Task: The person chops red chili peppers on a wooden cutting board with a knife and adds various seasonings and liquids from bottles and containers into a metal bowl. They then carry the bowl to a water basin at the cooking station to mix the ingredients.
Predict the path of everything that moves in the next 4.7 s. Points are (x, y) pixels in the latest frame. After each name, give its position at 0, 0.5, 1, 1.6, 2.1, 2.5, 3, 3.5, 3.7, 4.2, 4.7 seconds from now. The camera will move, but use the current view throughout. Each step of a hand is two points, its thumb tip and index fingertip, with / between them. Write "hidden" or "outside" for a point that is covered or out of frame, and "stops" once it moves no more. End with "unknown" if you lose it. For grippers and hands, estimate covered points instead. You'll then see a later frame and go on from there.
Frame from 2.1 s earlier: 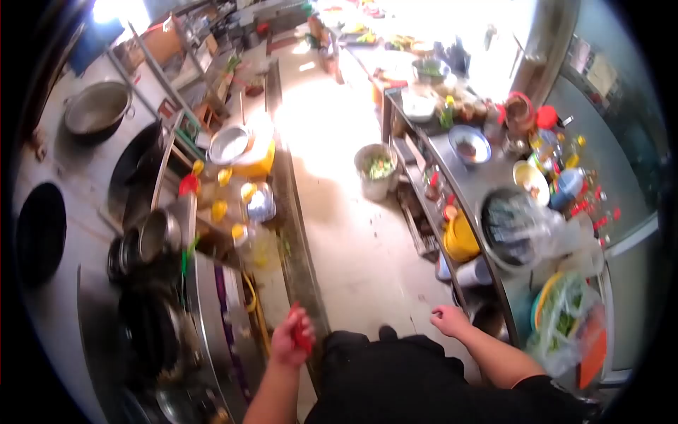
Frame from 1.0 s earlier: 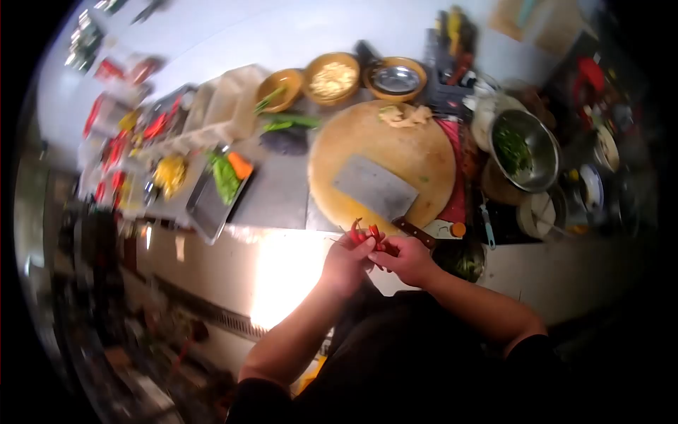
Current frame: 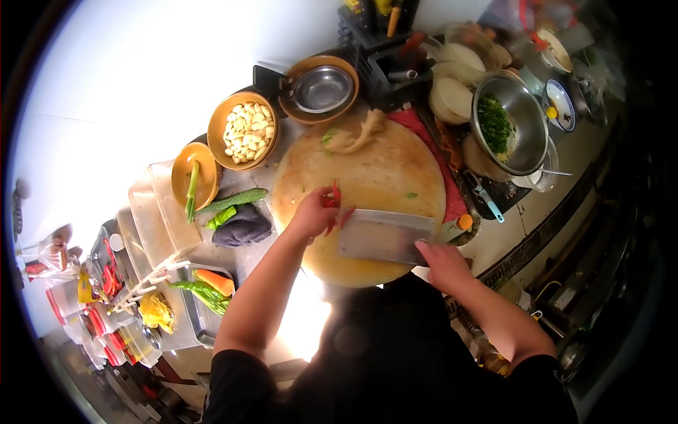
cleaver with wooden handle: (390, 237) (421, 239) (434, 231) (427, 240) (419, 237) (435, 229) (410, 242) (404, 230) (407, 229) (417, 234) (416, 237)
left hand: (339, 213)/(337, 194) (345, 213)/(345, 209) (356, 210)/(358, 202) (394, 229)/(403, 217) (396, 229)/(399, 220) (350, 225)/(351, 219) (383, 237)/(389, 220) (384, 237)/(390, 226) (374, 237)/(373, 230) (383, 239)/(388, 218) (382, 242)/(389, 214)
right hand: (430, 268)/(421, 246) (449, 287)/(446, 266) (452, 290)/(451, 272) (453, 284)/(448, 279) (440, 274)/(438, 267) (451, 274)/(446, 266) (437, 286)/(435, 279) (429, 273)/(428, 266) (436, 270)/(430, 267) (444, 280)/(440, 274) (447, 278)/(446, 271)

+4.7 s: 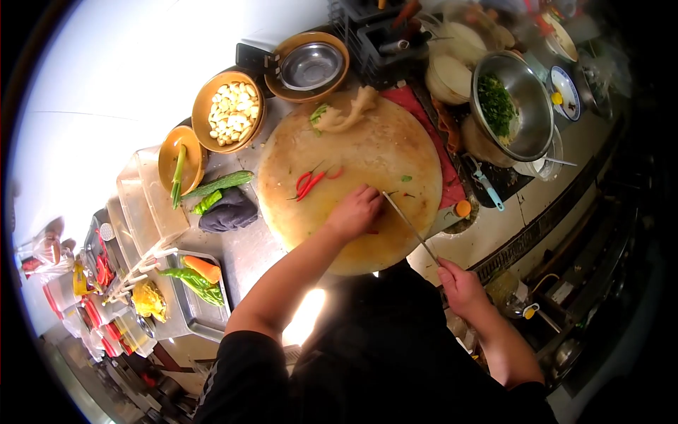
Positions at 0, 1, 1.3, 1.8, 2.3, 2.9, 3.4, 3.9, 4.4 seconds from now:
cleaver with wooden handle: (408, 224) (434, 211) (418, 223) (405, 207) (411, 225) (386, 234) (378, 231) (372, 240) (370, 240)
left hand: (373, 228)/(381, 198) (348, 187)/(350, 173) (380, 225)/(393, 206) (381, 220)/(389, 205) (358, 223)/(367, 215) (367, 229)/(365, 222) (365, 235)/(365, 228) (358, 237)/(361, 227) (353, 236)/(360, 225)
right hand: (441, 270)/(440, 261) (453, 264)/(443, 261) (446, 273)/(441, 266) (430, 250)/(429, 243) (437, 275)/(431, 272) (415, 280)/(414, 273) (409, 276)/(409, 269) (407, 286)/(410, 274) (407, 286)/(410, 273)

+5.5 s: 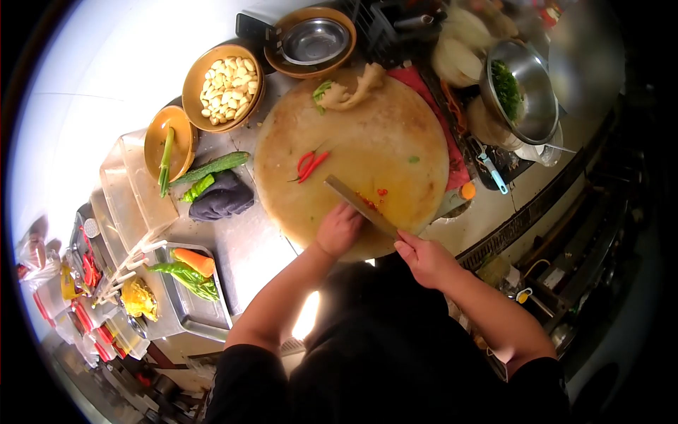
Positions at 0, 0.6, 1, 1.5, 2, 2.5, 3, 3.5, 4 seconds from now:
cleaver with wooden handle: (361, 206) (365, 203) (353, 200) (349, 198) (346, 202) (344, 202) (342, 203) (339, 204) (333, 205)
left hand: (359, 221)/(365, 211) (357, 224)/(366, 212) (355, 221)/(362, 212) (356, 223)/(364, 210) (353, 226)/(361, 214) (353, 228)/(360, 214) stops
right hand: (401, 245)/(405, 234) (403, 236)/(401, 226) (394, 236)/(397, 230) (392, 233)/(393, 231) (389, 239)/(391, 235) (386, 237)/(387, 234) (382, 242)/(384, 237) (381, 240)/(382, 236) (376, 239)/(380, 237)

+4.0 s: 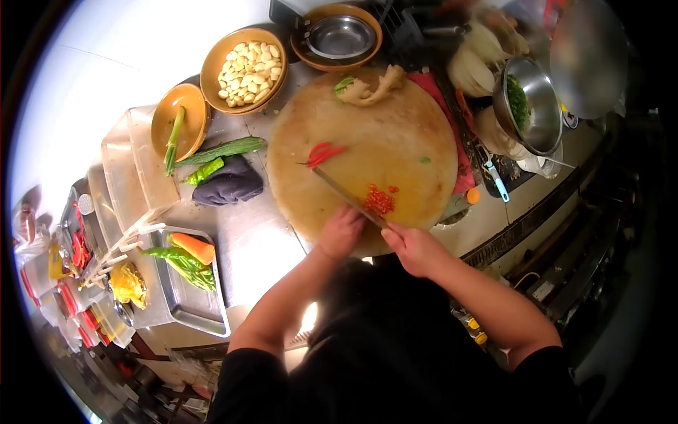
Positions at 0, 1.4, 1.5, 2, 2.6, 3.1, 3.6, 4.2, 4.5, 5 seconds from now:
cleaver with wooden handle: (349, 197) (343, 199) (344, 194) (346, 203) (329, 200) (333, 202) (321, 199) (321, 201) (322, 203) (318, 206)
left hand: (359, 227)/(366, 216) (355, 228)/(361, 217) (356, 229)/(362, 218) (354, 229)/(360, 219) (350, 231)/(356, 220) (348, 230)/(355, 219) (347, 232)/(353, 220) (343, 235)/(349, 222) stops
right hand: (390, 234)/(392, 233) (387, 237)/(388, 236) (387, 231)/(388, 232) (387, 235)/(388, 241) (373, 234)/(379, 239) (373, 234)/(378, 239) (364, 233)/(373, 241) (361, 234)/(368, 241) (362, 235)/(367, 243) (357, 242)/(366, 247)

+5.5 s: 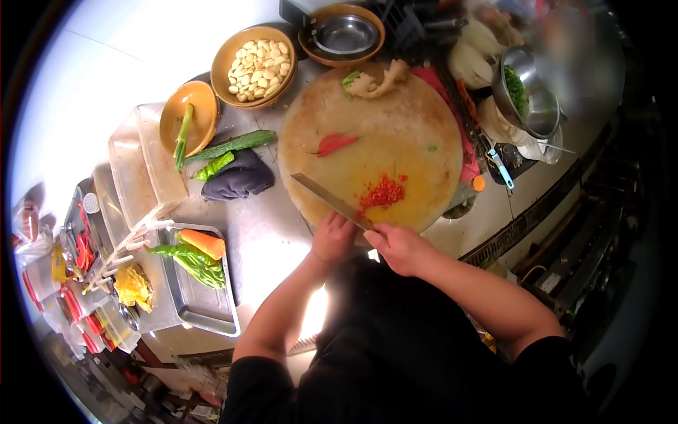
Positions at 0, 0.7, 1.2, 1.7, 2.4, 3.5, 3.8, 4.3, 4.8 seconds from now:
cleaver with wooden handle: (331, 199) (365, 191) (409, 192) (407, 181) (413, 173) (396, 199) (399, 190) (407, 177) (408, 159)
left hand: (353, 229)/(360, 216) (364, 219)/(369, 210) (378, 188)/(381, 186) (373, 189)/(371, 190) (379, 181)/(378, 181) (368, 192)/(374, 191) (368, 188)/(368, 185) (371, 179)/(372, 179) (374, 170)/(372, 170)
right hand: (370, 234)/(377, 238) (399, 219)/(399, 227) (440, 209)/(447, 203) (447, 186)/(445, 183) (451, 175)/(448, 172) (434, 217)/(435, 212) (437, 205)/(439, 201) (442, 187)/(439, 182) (447, 162)/(445, 160)

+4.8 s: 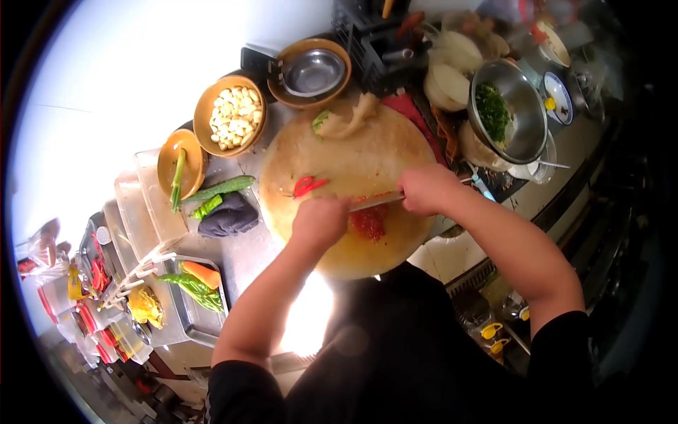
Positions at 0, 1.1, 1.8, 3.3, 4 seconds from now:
cleaver with wooden handle: (372, 201) (362, 238) (366, 206) (367, 230) (355, 238)
right hand: (411, 202)/(411, 198) (395, 256)/(398, 249) (404, 214)/(407, 208) (393, 256)/(394, 246) (375, 269)/(376, 249)

